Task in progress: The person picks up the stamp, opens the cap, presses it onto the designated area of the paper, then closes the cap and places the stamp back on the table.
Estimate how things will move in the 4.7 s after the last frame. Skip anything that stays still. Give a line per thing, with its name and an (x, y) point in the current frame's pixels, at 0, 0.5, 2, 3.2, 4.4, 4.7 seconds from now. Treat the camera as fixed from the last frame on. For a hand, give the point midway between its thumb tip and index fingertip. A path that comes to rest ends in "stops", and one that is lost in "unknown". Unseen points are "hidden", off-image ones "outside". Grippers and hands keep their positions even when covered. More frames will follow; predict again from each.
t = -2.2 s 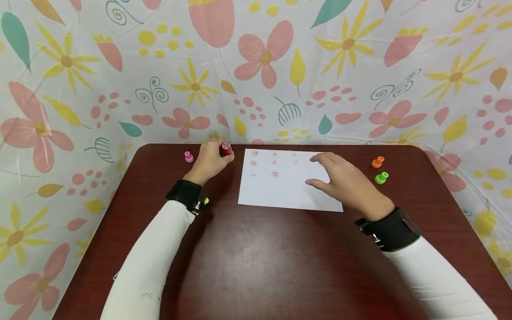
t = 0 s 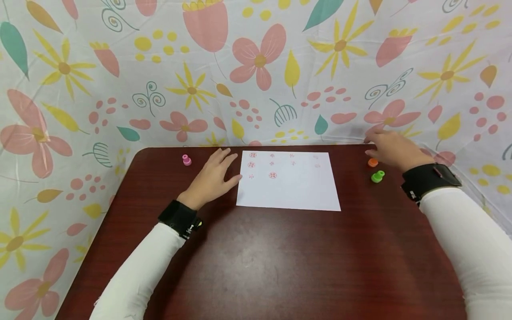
orange stamp: (373, 162) (371, 163) (356, 148) (300, 167) (285, 177) (285, 177)
orange stamp cap: hidden hidden (350, 150) (291, 167) (275, 177) (275, 177)
left hand: (245, 166) (262, 194) (270, 190) (283, 169) (289, 176) (288, 177)
right hand: (375, 149) (378, 161) (361, 150) (307, 170) (291, 181) (291, 181)

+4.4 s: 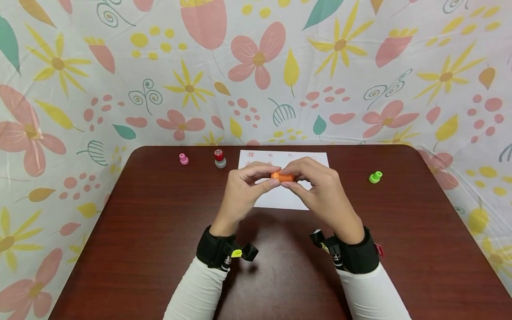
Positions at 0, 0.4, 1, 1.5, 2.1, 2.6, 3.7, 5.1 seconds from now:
orange stamp: (284, 178) (283, 178) (291, 173) (294, 168) (294, 165) (292, 168) stops
orange stamp cap: (274, 177) (273, 177) (264, 171) (256, 167) (256, 167) (255, 166) (254, 165) (250, 165)
left hand: (287, 176) (286, 177) (277, 170) (266, 167) (266, 167) (266, 167) (265, 166) (260, 163)
right hand: (289, 182) (289, 182) (294, 177) (299, 171) (298, 168) (298, 170) stops

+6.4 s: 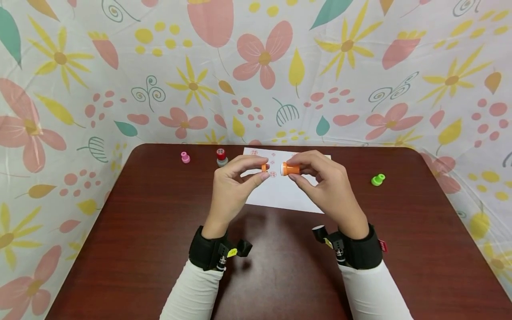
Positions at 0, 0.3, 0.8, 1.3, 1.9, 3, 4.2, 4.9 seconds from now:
orange stamp: (290, 169) (286, 171) (282, 174) (282, 175) (277, 175) (211, 178) (183, 182) hidden
orange stamp cap: (265, 167) (268, 169) (271, 171) (272, 174) (268, 178) hidden hidden hidden
left hand: (276, 168) (279, 170) (282, 172) (285, 174) (283, 174) (221, 178) (192, 180) (201, 177)
right hand: (297, 172) (294, 176) (288, 178) (286, 178) (285, 174) (320, 172) (368, 153) (381, 167)

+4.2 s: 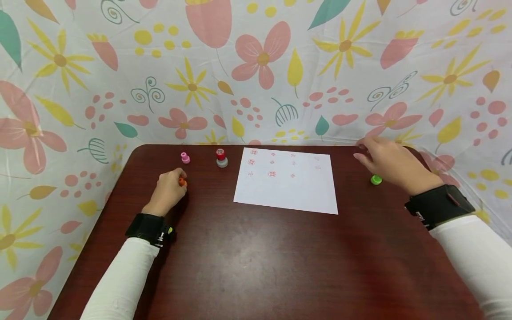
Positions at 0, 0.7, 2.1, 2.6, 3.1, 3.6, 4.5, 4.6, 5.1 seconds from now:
green stamp: (376, 180) (376, 180) (368, 172) (336, 165) (307, 170) (296, 175) stops
green stamp cap: hidden hidden (361, 174) (326, 166) (295, 169) (284, 172) stops
left hand: (192, 181) (201, 178) (264, 197) (275, 183) (290, 170) (296, 172) (294, 175) stops
right hand: (367, 153) (380, 166) (371, 173) (339, 166) (313, 171) (301, 177) stops

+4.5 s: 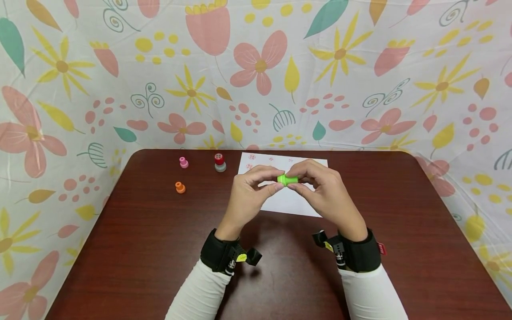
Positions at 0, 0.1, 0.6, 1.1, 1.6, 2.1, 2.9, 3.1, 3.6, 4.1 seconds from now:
green stamp: (289, 180) (289, 180) (289, 179) (305, 170) (314, 170) (318, 172) (319, 178) stops
green stamp cap: (279, 179) (279, 178) (279, 178) (270, 173) (265, 170) (259, 168) (253, 165) (249, 164) (242, 161) (243, 162)
left hand: (291, 179) (290, 178) (289, 178) (280, 174) (275, 171) (270, 169) (263, 165) (258, 163) (252, 161) (253, 162)
right hand: (296, 184) (295, 182) (296, 181) (311, 173) (320, 173) (324, 175) (324, 181) stops

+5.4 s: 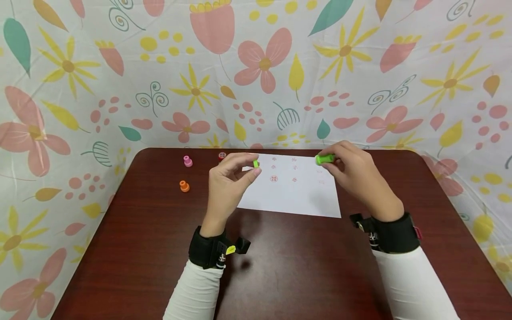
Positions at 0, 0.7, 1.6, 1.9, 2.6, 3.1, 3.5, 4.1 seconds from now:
green stamp: (325, 159) (311, 166) (287, 173) (285, 174) (278, 175) (271, 175) (238, 172) (216, 178)
green stamp cap: (256, 164) (265, 166) (275, 173) (275, 173) (270, 177) (265, 177) hidden hidden
left hand: (266, 164) (275, 166) (286, 173) (287, 174) (286, 176) (281, 174) (251, 172) (229, 176)
right hand: (330, 162) (318, 169) (295, 176) (294, 176) (288, 175) (288, 176) (306, 171) (327, 170)

